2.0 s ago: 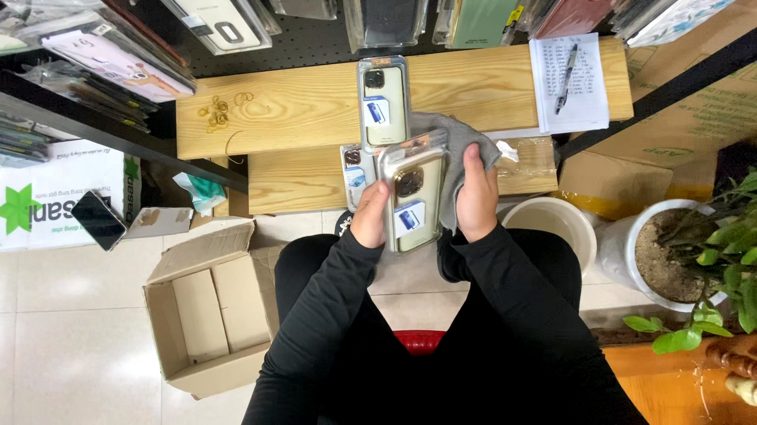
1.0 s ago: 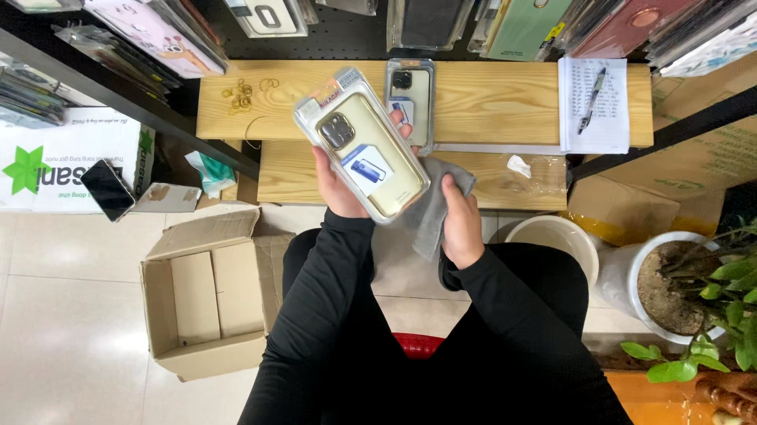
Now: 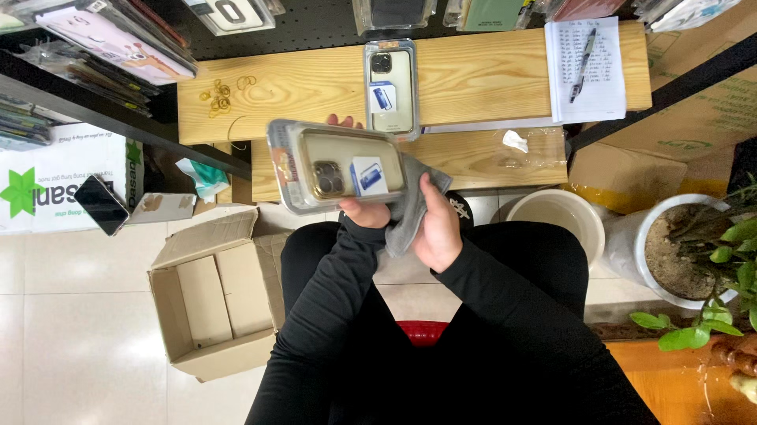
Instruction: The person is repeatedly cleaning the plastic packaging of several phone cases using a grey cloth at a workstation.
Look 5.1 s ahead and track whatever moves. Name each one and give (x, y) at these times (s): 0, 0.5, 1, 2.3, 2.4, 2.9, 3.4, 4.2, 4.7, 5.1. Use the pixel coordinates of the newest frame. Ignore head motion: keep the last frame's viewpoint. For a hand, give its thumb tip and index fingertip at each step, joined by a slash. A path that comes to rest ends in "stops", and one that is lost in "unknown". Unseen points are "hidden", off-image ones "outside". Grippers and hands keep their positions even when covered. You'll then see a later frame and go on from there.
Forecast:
grey cleaning cloth: (412, 201) (408, 203) (432, 178) (405, 210) (413, 205) (382, 208) (407, 181) (487, 147) (468, 156) (464, 168)
packaged gold-trim phone case: (337, 165) (306, 149) (356, 162) (322, 138) (319, 135) (340, 136) (380, 120) (448, 171) (439, 190) (431, 200)
left hand: (339, 203)/(326, 127) (291, 149)/(281, 133) (337, 161)/(353, 128) (365, 154)/(297, 129) (357, 135)/(271, 124) (337, 122)/(312, 111) (383, 159)/(367, 110) (444, 237)/(451, 156) (438, 233)/(450, 160) (434, 224)/(446, 163)
right hand: (428, 170)/(408, 167) (429, 179)/(415, 181) (440, 151)/(426, 151) (426, 182)/(414, 178) (436, 182)/(425, 175) (388, 229)/(362, 201) (404, 204)/(396, 171) (493, 164)/(480, 119) (478, 154)/(450, 130) (467, 161)/(442, 141)

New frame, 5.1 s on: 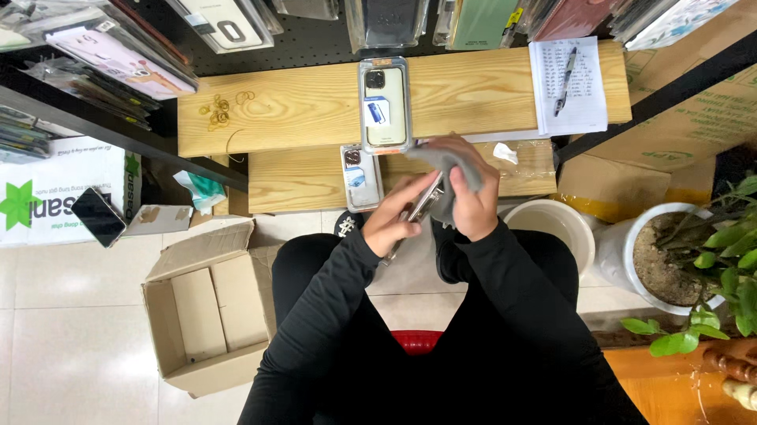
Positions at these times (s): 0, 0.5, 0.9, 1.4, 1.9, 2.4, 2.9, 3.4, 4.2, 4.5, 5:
grey cleaning cloth: (448, 175) (456, 152) (417, 157) (371, 204) (386, 233) (391, 154) (366, 214) (414, 198) (417, 158) (458, 146) (429, 164)
packaged gold-trim phone case: (420, 207) (414, 199) (407, 206) (365, 177) (315, 176) (393, 206) (326, 161) (329, 159) (406, 217) (411, 202) (408, 215)
left hand: (423, 229)/(434, 172) (414, 203)/(425, 160) (417, 191)/(416, 152) (342, 150)/(358, 132) (266, 145)/(308, 129) (366, 160)/(395, 149) (277, 142)/(329, 114) (271, 139)/(334, 107) (390, 173)/(416, 156) (391, 176)/(407, 163) (401, 177)/(422, 175)
right hand: (451, 168)/(428, 150) (477, 152)/(462, 128) (416, 193)/(403, 153) (367, 241)/(354, 212) (389, 243)/(370, 231) (382, 193)/(375, 150) (353, 258)/(333, 227) (423, 195)/(401, 194) (403, 197)/(395, 146) (480, 144)/(457, 115) (443, 170)/(416, 160)

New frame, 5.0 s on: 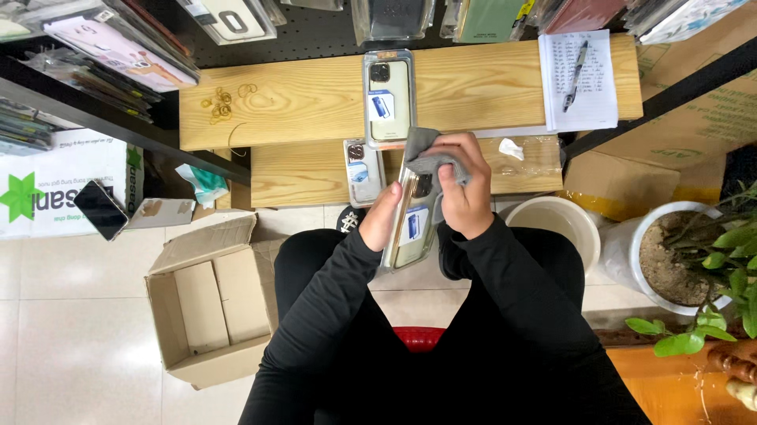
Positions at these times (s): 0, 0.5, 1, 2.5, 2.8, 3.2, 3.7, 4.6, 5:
grey cleaning cloth: (435, 159) (446, 155) (415, 194) (446, 155) (444, 157) (408, 150) (393, 213) (406, 193) (424, 177)
packaged gold-trim phone case: (413, 210) (403, 191) (363, 161) (343, 160) (335, 156) (399, 191) (308, 153) (338, 159) (370, 144)
left hand: (406, 172)/(427, 169) (371, 170)/(409, 159) (332, 152)/(373, 123) (299, 132)/(344, 116) (290, 133)/(337, 113) (370, 139)/(400, 127) (261, 140)/(297, 118) (280, 151)/(320, 128) (334, 127)/(328, 119)
right hand: (449, 166)/(422, 155) (459, 139)/(446, 151) (417, 172)/(409, 179) (486, 143)/(464, 124) (466, 141)/(456, 131) (402, 187)/(385, 143) (397, 216)/(371, 194) (419, 165)/(414, 167) (405, 185)/(410, 170)

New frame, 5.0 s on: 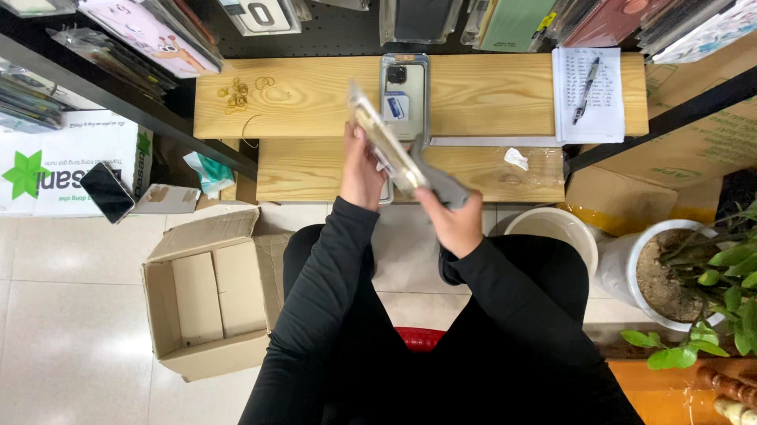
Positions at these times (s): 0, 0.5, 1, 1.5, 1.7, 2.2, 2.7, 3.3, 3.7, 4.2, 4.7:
grey cleaning cloth: (439, 179) (412, 179) (451, 150) (474, 155) (456, 144) (401, 182) (382, 210) (412, 188) (451, 152) (476, 156) (404, 189)
packaged gold-trim phone case: (388, 144) (406, 178) (435, 214) (437, 203) (430, 211) (391, 176) (344, 151) (408, 172) (437, 218) (430, 200) (391, 173)
left hand: (357, 125)/(347, 118) (366, 151)/(400, 146) (424, 175)/(426, 138) (419, 188)/(428, 138) (421, 186)/(427, 144) (353, 145)/(395, 132) (295, 125)/(327, 103) (356, 140)/(400, 133) (423, 168)/(437, 151) (400, 169)/(416, 136) (359, 146)/(382, 141)
right hand: (420, 187)/(425, 172) (388, 223)/(382, 181) (437, 183)/(435, 139) (499, 150)/(488, 141) (452, 186)/(440, 135) (390, 223)/(372, 188) (382, 255)/(361, 229) (404, 225)/(384, 187) (425, 189)/(425, 143) (497, 153)/(478, 147) (387, 229)/(373, 192)

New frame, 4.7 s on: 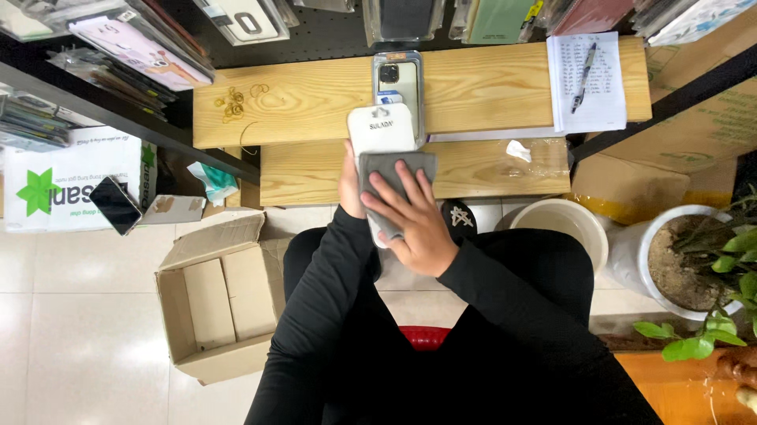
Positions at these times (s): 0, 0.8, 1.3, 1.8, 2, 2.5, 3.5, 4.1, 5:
grey cleaning cloth: (395, 187) (418, 156) (471, 150) (428, 156) (391, 197) (418, 209) (417, 205) (420, 197) (459, 158)
packaged gold-trim phone case: (386, 171) (404, 179) (432, 191) (418, 201) (378, 158) (339, 142) (377, 132) (389, 122) (383, 102)
left hand: (352, 146)/(376, 140) (362, 153)/(373, 120) (399, 168)/(413, 135) (389, 160)/(404, 129) (340, 135)/(361, 122) (293, 116)/(311, 101) (361, 144)/(343, 116) (380, 137)/(364, 107) (400, 154)/(396, 111)
right hand: (381, 228)/(364, 192) (413, 184)/(411, 145) (500, 139)/(474, 133) (407, 194)/(404, 152) (373, 234)/(359, 198) (440, 201)/(420, 206) (431, 172)/(425, 185) (431, 158)/(426, 173) (475, 117)/(460, 122)

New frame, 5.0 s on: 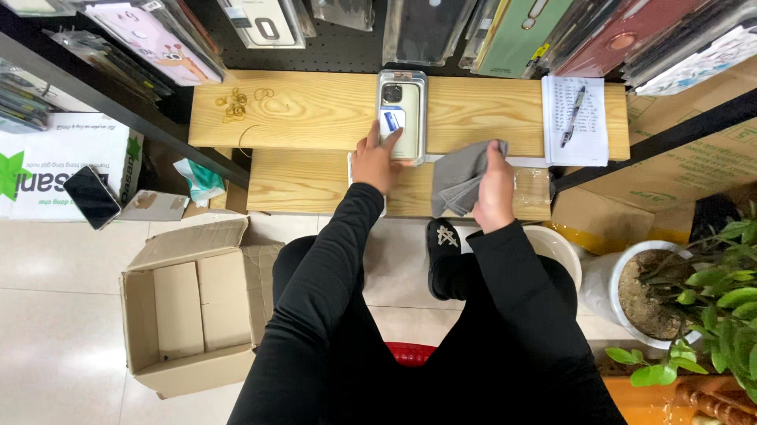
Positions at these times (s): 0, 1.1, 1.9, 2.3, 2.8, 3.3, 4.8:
grey cleaning cloth: (462, 178) (496, 151) (487, 158) (470, 153) (494, 142) (464, 149) (443, 159)
packaged gold-trim phone case: (401, 118) (407, 102) stops
packaged pink-trim phone case: hidden (365, 174) (452, 147) (435, 163) (427, 165) (421, 174) (429, 188)
left hand: (401, 169)/(401, 128) (387, 202)/(353, 175) (460, 187)/(385, 142) (437, 194)/(431, 165) (384, 154)/(423, 141) (418, 166)/(409, 133) (413, 177)/(434, 153)
right hand: (483, 141)/(466, 144) (547, 131)/(520, 127) (517, 136)/(493, 132) (459, 150)/(447, 154) (524, 138)/(503, 128) (488, 158)/(482, 137) (432, 202)/(440, 145)

